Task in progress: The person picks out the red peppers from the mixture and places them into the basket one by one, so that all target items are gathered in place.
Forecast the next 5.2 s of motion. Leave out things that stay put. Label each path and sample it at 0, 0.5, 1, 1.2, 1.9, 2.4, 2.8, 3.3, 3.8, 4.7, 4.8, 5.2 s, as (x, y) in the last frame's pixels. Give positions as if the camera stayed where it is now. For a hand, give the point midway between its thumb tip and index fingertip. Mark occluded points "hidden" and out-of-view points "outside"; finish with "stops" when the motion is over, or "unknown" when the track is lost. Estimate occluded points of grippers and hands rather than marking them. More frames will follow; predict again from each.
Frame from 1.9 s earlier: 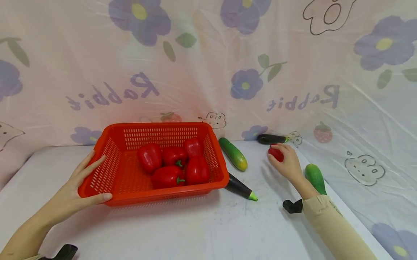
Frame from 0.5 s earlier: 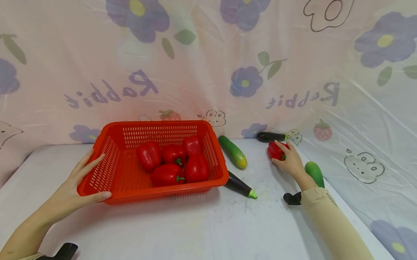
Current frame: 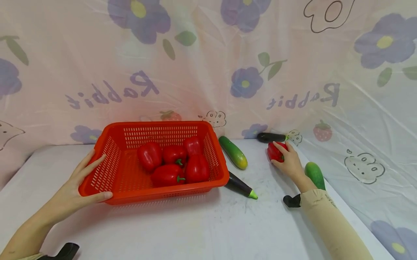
red bell pepper: (277, 151) (273, 150) (266, 148) (264, 148) (255, 144) (249, 142) (246, 140) (241, 137) (234, 137) (217, 135) (215, 136) (202, 137)
right hand: (276, 152) (272, 151) (266, 150) (264, 150) (256, 147) (250, 146) (247, 145) (242, 142) (236, 142) (217, 141) (215, 142) (204, 143)

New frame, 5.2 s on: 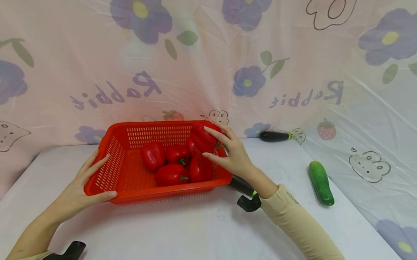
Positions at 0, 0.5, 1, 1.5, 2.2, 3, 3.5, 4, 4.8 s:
red bell pepper: (205, 136) (194, 139) (184, 141) (174, 147) (159, 156) (148, 166) (139, 178) stops
right hand: (207, 142) (195, 144) (183, 147) (173, 152) (160, 160) (146, 172) (143, 171) (155, 168) (175, 164)

